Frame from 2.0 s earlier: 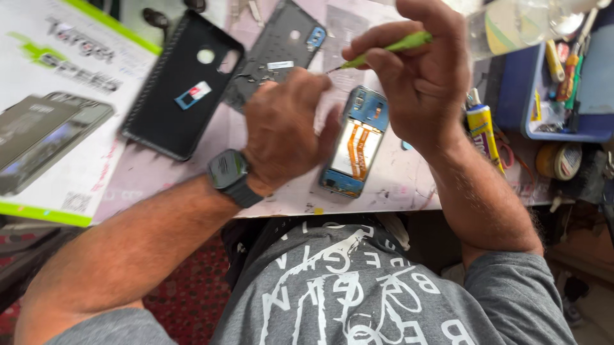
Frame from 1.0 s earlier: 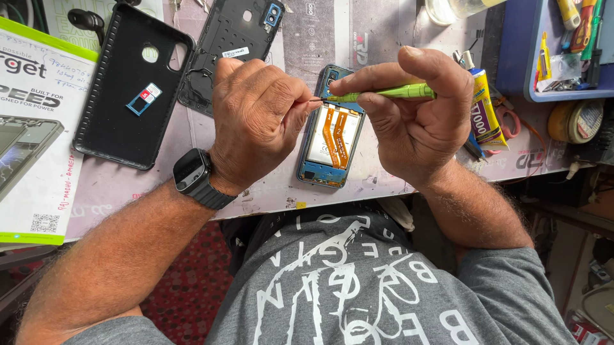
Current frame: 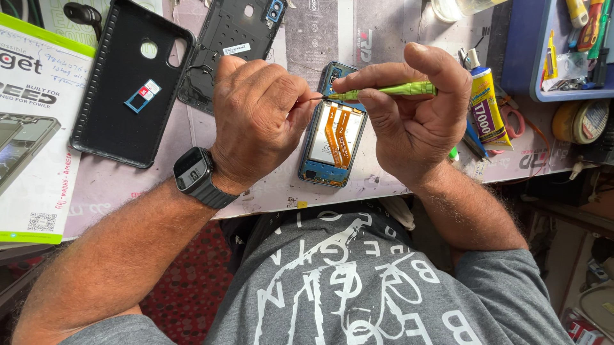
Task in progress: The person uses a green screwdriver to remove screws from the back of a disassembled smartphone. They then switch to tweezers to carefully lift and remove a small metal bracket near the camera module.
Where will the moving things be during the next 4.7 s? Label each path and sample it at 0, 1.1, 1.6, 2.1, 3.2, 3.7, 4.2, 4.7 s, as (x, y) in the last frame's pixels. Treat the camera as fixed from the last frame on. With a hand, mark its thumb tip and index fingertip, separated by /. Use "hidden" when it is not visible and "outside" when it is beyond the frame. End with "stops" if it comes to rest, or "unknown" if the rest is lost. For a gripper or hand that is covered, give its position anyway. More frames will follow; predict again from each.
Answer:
green screwdriver: (380, 92) (433, 79) (421, 73) (419, 72) (406, 76) (402, 65) hidden hidden
left hand: (331, 103)/(305, 103) (331, 158)/(336, 114) (332, 156)/(336, 112) (332, 157)/(336, 111) (329, 159)/(329, 116) (327, 157)/(328, 108) (311, 159)/(323, 106) (263, 126)/(272, 56)
right hand: (367, 98)/(413, 51) (417, 84)/(457, 47) (405, 77)/(441, 39) (402, 75)/(439, 37) (394, 71)/(404, 48) (396, 65)/(409, 35) (390, 74)/(391, 38) outside

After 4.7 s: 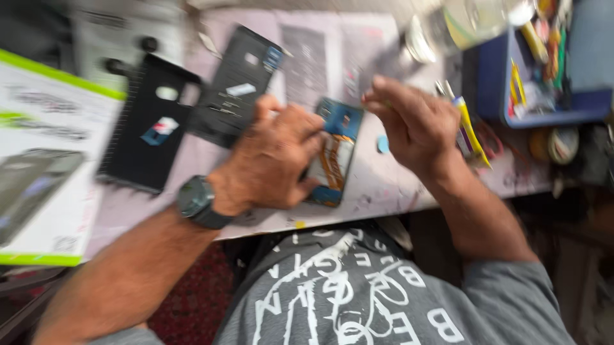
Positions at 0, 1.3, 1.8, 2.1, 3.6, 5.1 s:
green screwdriver: hidden hidden (349, 114) (300, 110) (392, 134) (397, 141)
left hand: (313, 184)/(323, 138) (322, 193)/(332, 152) (322, 205)/(327, 180) (333, 221)/(324, 214) (346, 153)/(337, 151) (349, 159)/(340, 155)
right hand: (372, 102)/(379, 79) (372, 124)/(372, 106) (343, 117)/(353, 91) (289, 114)/(291, 89) (390, 136)/(416, 100) (391, 148)/(420, 114)

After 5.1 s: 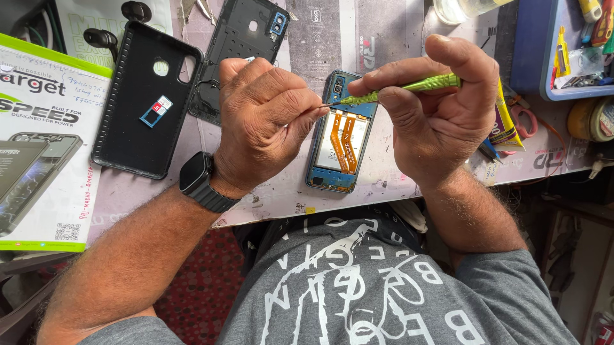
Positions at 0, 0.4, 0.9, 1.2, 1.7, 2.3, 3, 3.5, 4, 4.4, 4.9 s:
green screwdriver: (398, 90) (396, 90) (394, 90) (394, 93) (412, 86) (384, 57) (377, 56) stops
left hand: (331, 115)/(318, 109) (331, 114)/(319, 110) (331, 113)/(318, 113) (331, 113)/(313, 114) (339, 133)/(322, 97) (328, 147)/(323, 105) stops
right hand: (389, 100)/(434, 48) (386, 99)/(432, 47) (381, 97)/(428, 46) (377, 99)/(428, 47) (397, 90)/(444, 46) (368, 60)/(396, 18) (363, 57)/(390, 14) (365, 57)/(392, 16) (366, 58)/(392, 15) (366, 53)/(391, 11) (361, 54)/(389, 11)

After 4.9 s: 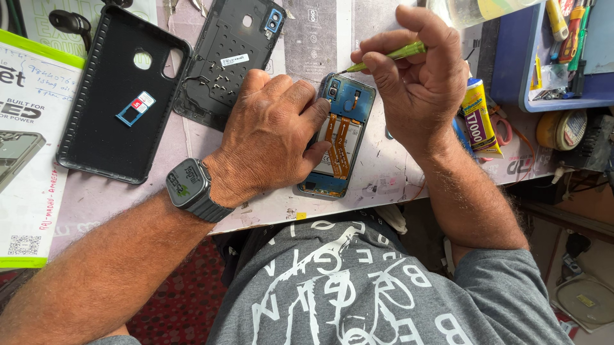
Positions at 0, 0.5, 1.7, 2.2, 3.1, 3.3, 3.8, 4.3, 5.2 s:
green screwdriver: (387, 58) (378, 67) (379, 69) (385, 64) (402, 85) (401, 87) (403, 64) (390, 68) (386, 68)
left hand: (326, 148)/(324, 108) (329, 152)/(327, 111) (328, 150)/(324, 108) (330, 151)/(325, 107) (339, 108)/(323, 104) (338, 108)/(321, 106) (342, 135)/(327, 104) (327, 140)/(321, 112) (329, 139)/(325, 108)
right hand: (368, 55)/(401, 13) (373, 67)/(390, 23) (371, 69)/(391, 31) (385, 63)/(410, 23) (406, 87)/(440, 33) (404, 94)/(442, 43) (401, 64)/(438, 17) (387, 65)/(414, 24) (379, 66)/(406, 25)

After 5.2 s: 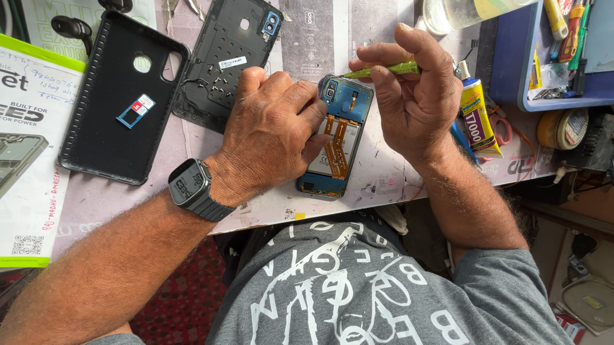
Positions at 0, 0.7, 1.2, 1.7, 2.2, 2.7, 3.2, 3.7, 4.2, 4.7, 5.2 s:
green screwdriver: (383, 70) (383, 69) (381, 72) (383, 72) (383, 72) (383, 75) (383, 71) (385, 72) (386, 118) (376, 123) (387, 119)
left hand: (328, 140)/(324, 109) (326, 140)/(324, 109) (327, 139)/(325, 109) (326, 141)/(324, 110) (327, 141)/(322, 111) (323, 139)/(322, 82) (322, 141)/(321, 79) (325, 138)/(320, 82) (327, 142)/(309, 110) (326, 142)/(309, 115) (331, 120)/(314, 119)
right hand: (377, 68)/(402, 28) (379, 71)/(406, 31) (373, 74)/(398, 34) (374, 73)/(401, 34) (378, 74)/(404, 36) (378, 76)/(404, 38) (378, 71)/(406, 31) (381, 72)/(409, 32) (380, 116)/(407, 87) (369, 122)/(390, 96) (390, 122)/(422, 84)

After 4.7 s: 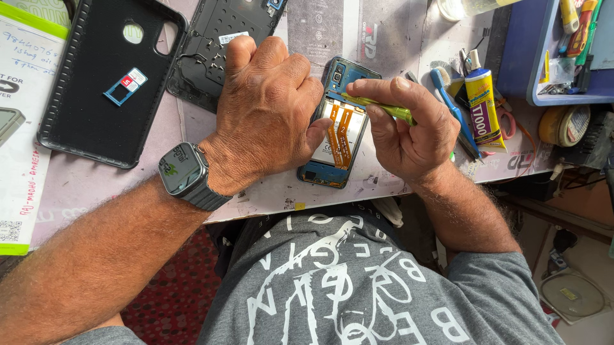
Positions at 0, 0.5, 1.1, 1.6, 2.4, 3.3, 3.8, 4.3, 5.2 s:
green screwdriver: (380, 106) (392, 102) (406, 91) (415, 93) (414, 97) (407, 102) (428, 61) (351, 99) (432, 45)
left hand: (324, 127)/(308, 98) (331, 103)/(313, 102) (328, 102)/(321, 97) (336, 109)/(331, 100) (339, 106)/(330, 110) (332, 104)/(322, 105) (346, 123)/(331, 79) (307, 162)/(292, 132) (343, 80)/(333, 78)
right hand: (371, 105)/(397, 76) (394, 106)/(432, 64) (402, 104)/(455, 47) (415, 102)/(468, 48) (407, 105)/(470, 50) (392, 106)/(456, 64) (415, 66)/(467, 27) (344, 110)/(375, 65) (423, 59)/(484, 9)

